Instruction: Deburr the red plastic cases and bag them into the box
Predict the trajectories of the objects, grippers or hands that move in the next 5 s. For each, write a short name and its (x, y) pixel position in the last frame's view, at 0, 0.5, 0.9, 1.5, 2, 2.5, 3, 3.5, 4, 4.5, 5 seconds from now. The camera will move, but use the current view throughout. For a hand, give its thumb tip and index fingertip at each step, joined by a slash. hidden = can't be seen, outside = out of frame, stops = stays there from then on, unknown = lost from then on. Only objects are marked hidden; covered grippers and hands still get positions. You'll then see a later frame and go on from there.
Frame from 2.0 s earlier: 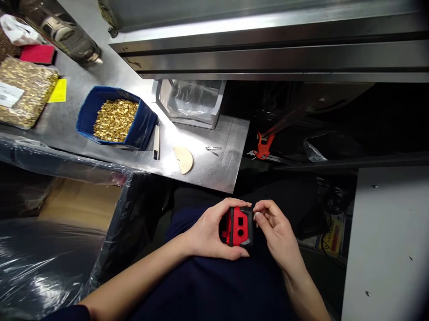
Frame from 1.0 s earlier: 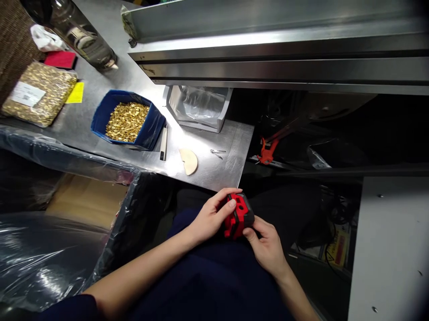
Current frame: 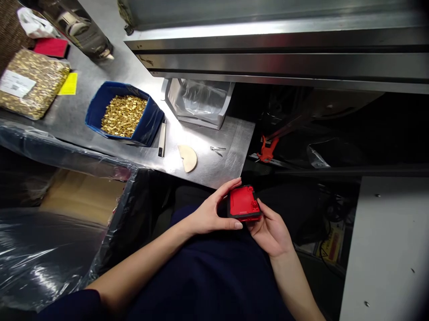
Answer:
red and black plastic case: (244, 203) (238, 207) (218, 218) (192, 217) (202, 215) (204, 216) (205, 214) (207, 213) (206, 214) (205, 214) (202, 214)
beige half-round deburring tool: (188, 158) (188, 158) (188, 158) (183, 157) (210, 222) (218, 212) (212, 212) (212, 219) (218, 217) (219, 213) (208, 209)
left hand: (243, 231)/(242, 181) (252, 245)/(243, 181) (205, 183)/(229, 186) (181, 189)/(203, 193) (201, 186)/(215, 196) (205, 188)/(215, 198) (206, 186)/(216, 197) (207, 185)/(216, 196) (206, 186)/(215, 197) (205, 185)/(215, 197) (201, 185)/(214, 196)

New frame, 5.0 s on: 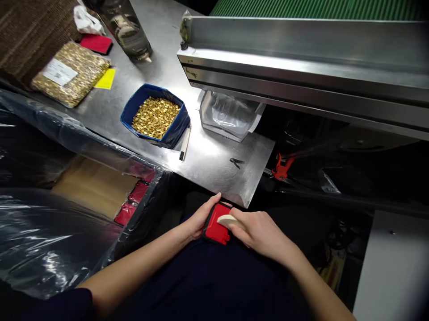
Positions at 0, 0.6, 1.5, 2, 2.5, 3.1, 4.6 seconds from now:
red and black plastic case: (219, 224) (212, 224) (225, 217) (243, 236) (242, 215) (235, 205) (249, 191)
beige half-round deburring tool: (227, 220) (213, 164) stops
orange air blow gun: (282, 167) (288, 161) (263, 231) (293, 221) (291, 228) (280, 184) (283, 166)
left hand: (221, 195)/(231, 208) (204, 201)/(220, 201) (227, 220)/(225, 193) (237, 256)/(248, 205) (235, 235)/(242, 192) (230, 191)/(230, 184) (236, 112)/(231, 109)
right hand: (236, 224)/(236, 227) (280, 167)/(275, 160) (278, 242)/(277, 241) (300, 234)/(309, 237) (291, 238)/(299, 240) (288, 183)/(278, 177) (285, 190)/(278, 189)

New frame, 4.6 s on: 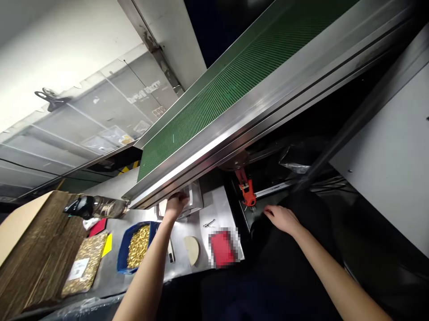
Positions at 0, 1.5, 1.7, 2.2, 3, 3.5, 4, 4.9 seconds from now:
red and black plastic case: (223, 249) (223, 249) (223, 249) (223, 249) (226, 247) (230, 251) (240, 264) (240, 251)
small clear plastic bag: hidden (210, 238) (217, 243) (218, 244) (196, 264) (208, 264) (227, 243) (233, 243)
left hand: (187, 196)/(185, 196) (196, 229)/(201, 239) (208, 234)/(214, 245) (209, 236)/(201, 253) (181, 258)/(184, 269) (203, 246)/(203, 257) (220, 249)/(218, 259) (224, 247)/(225, 248)
right hand: (267, 210)/(265, 213) (231, 235)/(232, 236) (220, 244)/(226, 246) (239, 248)/(238, 248) (226, 260)/(227, 261) (236, 264)/(238, 264) (243, 276)/(241, 276) (239, 262)/(242, 261)

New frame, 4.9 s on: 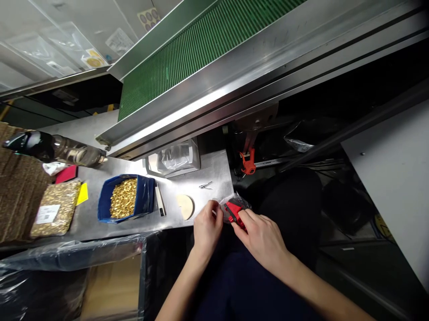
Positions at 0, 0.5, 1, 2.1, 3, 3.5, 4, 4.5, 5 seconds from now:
red and black plastic case: (235, 212) (227, 215) (214, 227) (221, 244) (225, 241) (219, 239) (215, 250) outside (133, 284)
small clear plastic bag: (231, 205) (218, 212) (210, 218) (222, 232) (225, 239) (222, 235) (222, 244) (139, 298) (139, 280)
left hand: (221, 208)/(222, 209) (206, 210)/(206, 216) (205, 219)/(202, 231) (216, 242)/(207, 256) (219, 254)/(218, 243) (205, 252)/(207, 256) (205, 245)/(213, 228) outside/(136, 270) (136, 263)/(134, 264)
right hand: (236, 222)/(239, 222) (226, 229)/(224, 229) (214, 237)/(216, 222) (235, 226)/(243, 237) (253, 238)/(239, 228) (248, 232)/(242, 234) (229, 253)/(232, 247) (211, 238)/(214, 232) (235, 231)/(235, 223)

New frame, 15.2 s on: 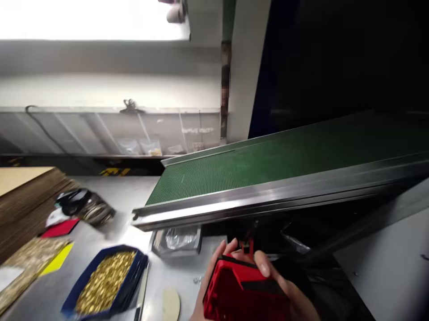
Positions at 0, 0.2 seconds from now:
red and black plastic case: (245, 291) outside
left hand: outside/(227, 255) outside/(232, 293)
right hand: (282, 279)/(266, 285) (263, 315)/outside

